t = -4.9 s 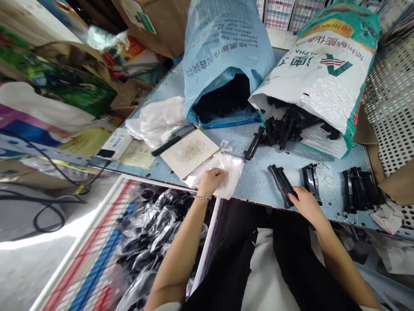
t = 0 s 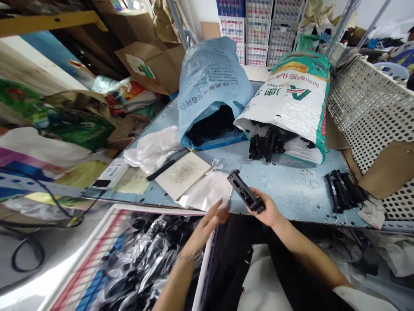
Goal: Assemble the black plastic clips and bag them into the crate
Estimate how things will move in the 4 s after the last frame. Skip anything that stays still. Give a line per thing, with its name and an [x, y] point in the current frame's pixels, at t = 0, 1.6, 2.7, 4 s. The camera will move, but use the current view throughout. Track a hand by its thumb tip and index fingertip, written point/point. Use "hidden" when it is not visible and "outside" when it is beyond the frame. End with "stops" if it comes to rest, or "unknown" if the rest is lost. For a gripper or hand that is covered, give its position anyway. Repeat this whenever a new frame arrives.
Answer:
black plastic clip: [246, 191] [270, 181] [254, 191] hidden
black plastic clip: hidden hidden [271, 148] [257, 178]
left hand: [228, 212]/[235, 195] [277, 185]/[269, 181] [253, 185]/[246, 174] [266, 179]/[260, 175]
right hand: [254, 192]/[246, 190] [273, 204]/[278, 218] [270, 152]/[269, 157] [265, 197]/[265, 209]

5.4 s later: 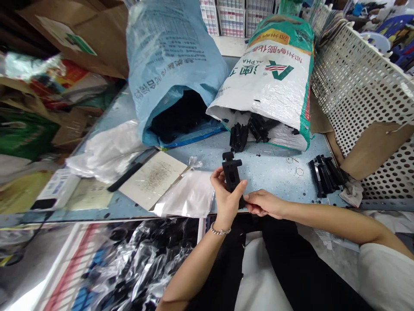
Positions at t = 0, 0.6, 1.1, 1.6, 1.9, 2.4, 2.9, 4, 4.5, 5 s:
black plastic clip: [232, 176] [234, 183] [235, 187] [235, 187] [235, 187] hidden hidden hidden hidden hidden
black plastic clip: hidden [235, 138] [238, 154] [251, 183] [259, 184] [233, 180] [230, 188] hidden hidden hidden
black plastic clip: hidden hidden hidden [246, 138] [246, 138] [246, 138] [245, 139] [269, 182] [246, 183] [236, 187]
right hand: [243, 193]/[249, 213] [232, 154]/[235, 150] [251, 158]/[244, 157] [271, 180]/[268, 183] [270, 171]/[270, 183] [244, 199]/[246, 204] [247, 140]/[250, 142] [271, 167]/[268, 177] [245, 210]/[251, 211] [264, 184]/[262, 175]

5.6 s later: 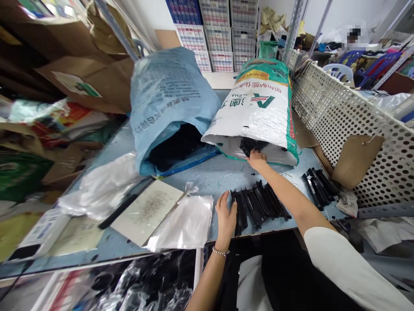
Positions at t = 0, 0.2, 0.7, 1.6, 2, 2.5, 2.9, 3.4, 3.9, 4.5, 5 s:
black plastic clip: [247, 147] [241, 158] [245, 203] [239, 201] [230, 207] [229, 221] [239, 229] [247, 233] [247, 231] [245, 225] [243, 221]
left hand: [233, 202]/[229, 191] [228, 192]/[226, 182] [250, 201]/[250, 195] [245, 204]/[231, 189] [234, 208]/[226, 190] [237, 227]/[224, 200] [246, 236]/[239, 206] [254, 243]/[245, 209] [254, 245]/[247, 209] [250, 234]/[244, 206] [247, 227]/[240, 206]
right hand: [246, 155]/[250, 153] [247, 160]/[247, 169] [254, 189]/[256, 190] [241, 216]/[249, 232] [240, 216]/[247, 229] [240, 202]/[245, 220] [249, 223]/[259, 228] [260, 216]/[270, 235] [259, 226]/[269, 230] [255, 221]/[260, 222] [252, 207]/[255, 219]

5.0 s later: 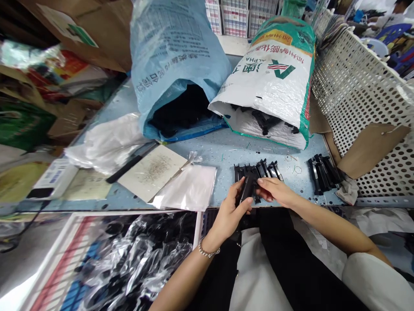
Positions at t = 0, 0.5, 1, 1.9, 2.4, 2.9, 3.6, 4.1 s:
black plastic clip: [247, 191] [246, 191] [244, 188] [217, 189] [220, 181] [206, 198] [147, 232] hidden
small clear plastic bag: hidden hidden hidden [183, 190] [192, 186] [185, 186] [155, 227] hidden
left hand: [250, 198]/[244, 179] [249, 194]/[240, 180] [247, 192]/[238, 178] [208, 188]/[206, 178] [197, 183]/[198, 188] [182, 192]/[190, 178] [154, 251]/[161, 240] unknown
right hand: [257, 180]/[257, 193] [253, 177]/[256, 192] [251, 174]/[252, 189] [226, 214]/[225, 199] [225, 200]/[222, 196] [219, 197]/[208, 209] [220, 215]/[217, 201] [245, 193]/[244, 179]

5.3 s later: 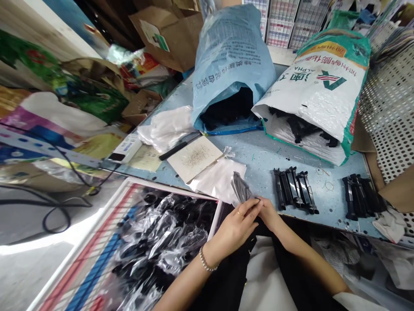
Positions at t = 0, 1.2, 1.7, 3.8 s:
black plastic clip set: [295, 187] [295, 187] [295, 187] [263, 190]
right hand: [249, 202]/[250, 206] [283, 196]/[282, 184] [283, 195]/[282, 190] [274, 186]/[271, 184]

